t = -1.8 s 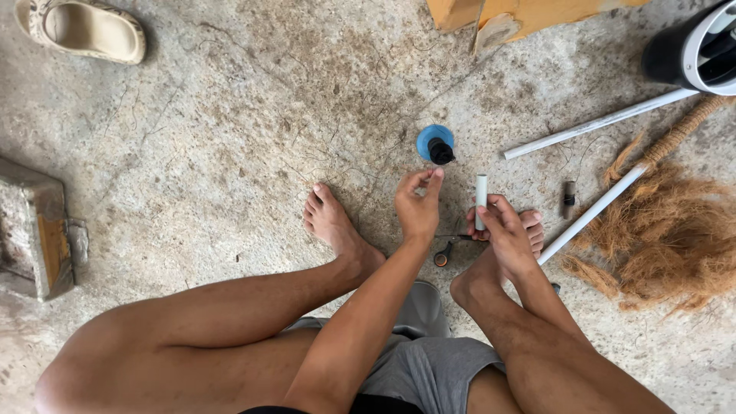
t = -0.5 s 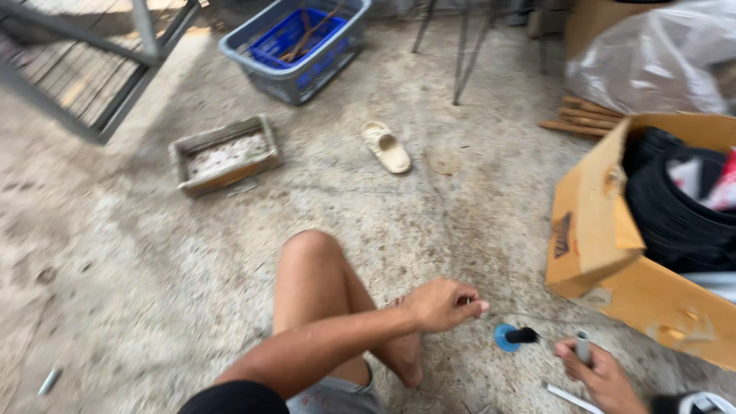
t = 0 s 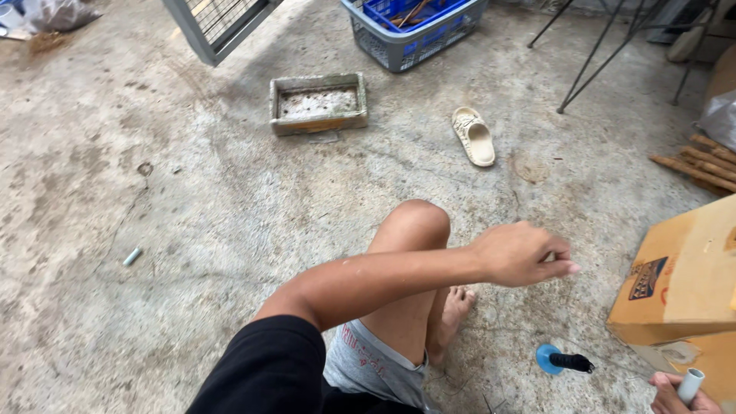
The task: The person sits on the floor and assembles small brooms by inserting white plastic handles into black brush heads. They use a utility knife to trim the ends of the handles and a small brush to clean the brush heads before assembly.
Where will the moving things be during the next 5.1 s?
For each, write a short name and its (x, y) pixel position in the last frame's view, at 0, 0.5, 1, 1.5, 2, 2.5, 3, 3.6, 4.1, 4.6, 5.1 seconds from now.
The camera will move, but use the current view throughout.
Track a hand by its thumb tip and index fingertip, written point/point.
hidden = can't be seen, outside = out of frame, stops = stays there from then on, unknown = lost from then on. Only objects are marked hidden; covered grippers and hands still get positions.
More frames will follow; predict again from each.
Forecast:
short grey plastic tube: (689, 388) (669, 396) outside (727, 308) (721, 318) (707, 302) outside outside (729, 313) outside outside
thin black thread: hidden hidden hidden hidden hidden (714, 296) outside outside outside outside outside
left hand: (576, 270)/(556, 270) (656, 225)/(633, 224) (697, 273)/(677, 259) (720, 299)/(712, 282) (734, 292)/(714, 279) (731, 285)/(709, 288) (730, 296)/outside (734, 302)/(713, 307) (728, 274)/(721, 283) (711, 298)/(715, 303) (697, 287)/(693, 293)
right hand: (648, 361)/(644, 370) (641, 384)/(638, 389) (734, 377)/(725, 368) (706, 300)/(696, 293) (694, 305)/(692, 307) (699, 303)/(702, 308) outside outside (717, 314)/(718, 325) outside outside

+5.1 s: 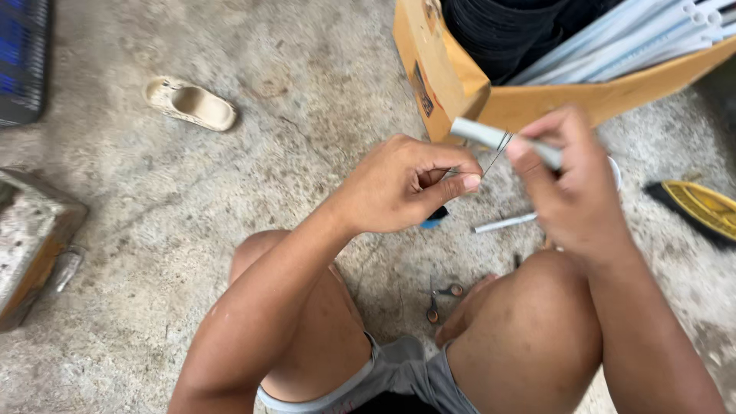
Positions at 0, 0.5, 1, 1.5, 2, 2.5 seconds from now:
short grey plastic tube: (506, 143) (508, 180) (493, 216) (525, 192) (518, 155) (516, 169)
thin black thread: (497, 154) (494, 185) (491, 212) (533, 193) (517, 156) (510, 169)
left hand: (467, 174)/(469, 179) (472, 178)/(472, 182) (471, 189)/(469, 193) (487, 190)/(483, 196) (484, 192)/(489, 201) (483, 183)/(488, 193)
right hand: (511, 155)/(519, 154) (498, 189)/(509, 182) (515, 219)/(514, 211) (511, 203)/(507, 189) (529, 189)/(534, 175) (533, 189)/(531, 180)

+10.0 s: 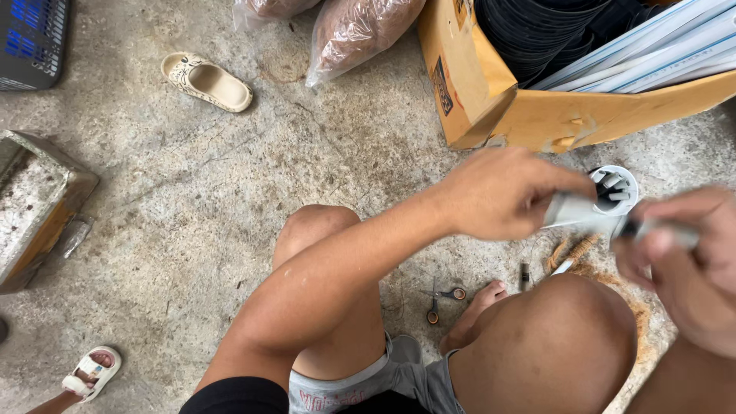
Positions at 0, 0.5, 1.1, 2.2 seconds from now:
short grey plastic tube: (621, 227) (636, 191) (632, 191) (624, 199)
thin black thread: (628, 228) (627, 191) (630, 193) (618, 199)
left hand: (587, 213)/(591, 216) (586, 222)/(594, 221) (587, 228)/(591, 235) (582, 229)/(593, 230)
right hand: (624, 236)/(614, 216) (647, 225)/(644, 216) (635, 228)/(631, 212) (632, 229)/(634, 215)

